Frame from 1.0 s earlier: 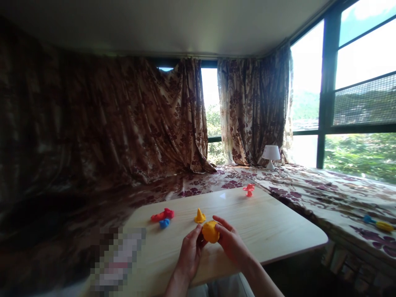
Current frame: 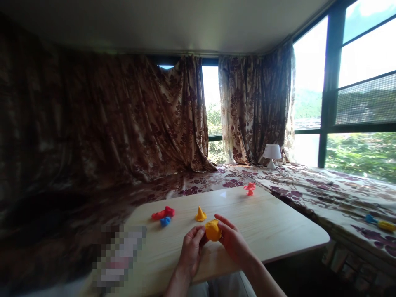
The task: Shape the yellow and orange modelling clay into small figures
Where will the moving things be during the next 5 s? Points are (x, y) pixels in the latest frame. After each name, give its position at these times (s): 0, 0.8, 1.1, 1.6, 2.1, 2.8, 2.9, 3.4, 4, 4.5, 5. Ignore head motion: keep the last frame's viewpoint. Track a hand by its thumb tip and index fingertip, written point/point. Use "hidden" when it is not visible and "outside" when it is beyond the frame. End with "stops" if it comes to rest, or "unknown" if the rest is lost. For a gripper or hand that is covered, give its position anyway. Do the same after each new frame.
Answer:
left hand: (206, 227)/(207, 228) (210, 230)/(214, 228) (209, 229)/(213, 228) (213, 232)/(215, 230) (214, 233)/(217, 232) (208, 231)/(214, 230) (206, 229)/(212, 227) (208, 229)/(211, 225) (207, 228)/(212, 227) (203, 229)/(207, 223) (200, 225)/(201, 218)
right hand: (219, 221)/(215, 215) (219, 219)/(213, 217) (217, 221)/(213, 216) (219, 221)/(214, 216) (219, 221)/(214, 217) (215, 223)/(211, 219) (216, 222)/(211, 219) (211, 226)/(209, 220) (214, 222)/(213, 216) (213, 222)/(208, 220) (217, 222)/(214, 213)

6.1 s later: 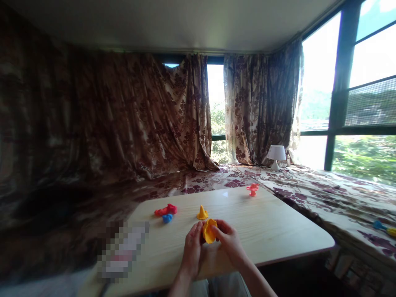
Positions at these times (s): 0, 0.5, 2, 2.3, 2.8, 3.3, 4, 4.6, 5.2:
hollow yellow-orange clay piece: (210, 231) (210, 231) (209, 238) stops
left hand: (202, 223)/(208, 220) (198, 222)/(206, 218) (207, 226)/(208, 228) (209, 228)/(211, 229) (209, 227)/(209, 229) (209, 227)/(210, 228) (207, 227)/(208, 224) (209, 229)/(209, 229) (211, 230)/(210, 231)

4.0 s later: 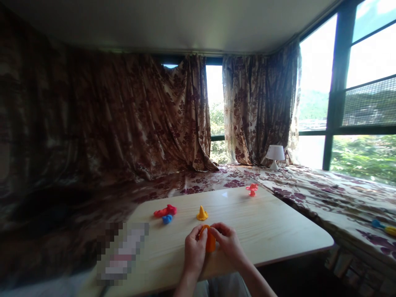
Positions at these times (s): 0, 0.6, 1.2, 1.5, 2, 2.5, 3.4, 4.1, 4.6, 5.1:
left hand: (207, 228)/(207, 225) (209, 230)/(208, 230) (210, 231)/(210, 232) (205, 228)/(204, 228) (209, 230)/(210, 229) (211, 231)/(213, 231) (209, 231)/(209, 232) (209, 230)/(210, 232) (208, 230)/(209, 231) (207, 233)/(210, 228)
right hand: (209, 228)/(209, 231) (210, 226)/(210, 229) (210, 227)/(210, 231) (212, 225)/(210, 229) (212, 224)/(211, 231) (213, 224)/(211, 231) (214, 222)/(212, 231) (215, 221)/(211, 226) (214, 223)/(211, 227) (211, 227)/(210, 232)

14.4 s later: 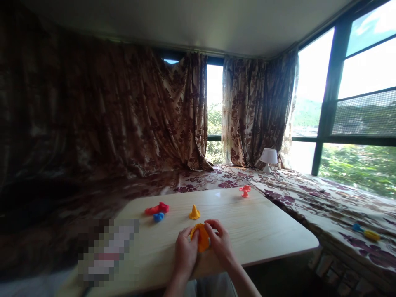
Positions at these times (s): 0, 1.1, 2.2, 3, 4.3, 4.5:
hollow yellow-orange clay piece: (200, 237) (201, 234) (203, 236) (201, 235) (199, 228) (200, 227)
right hand: (205, 223)/(203, 225) (205, 222)/(202, 226) (205, 223)/(202, 226) (202, 226)/(202, 228) (206, 220)/(203, 216) (207, 222)/(203, 217)

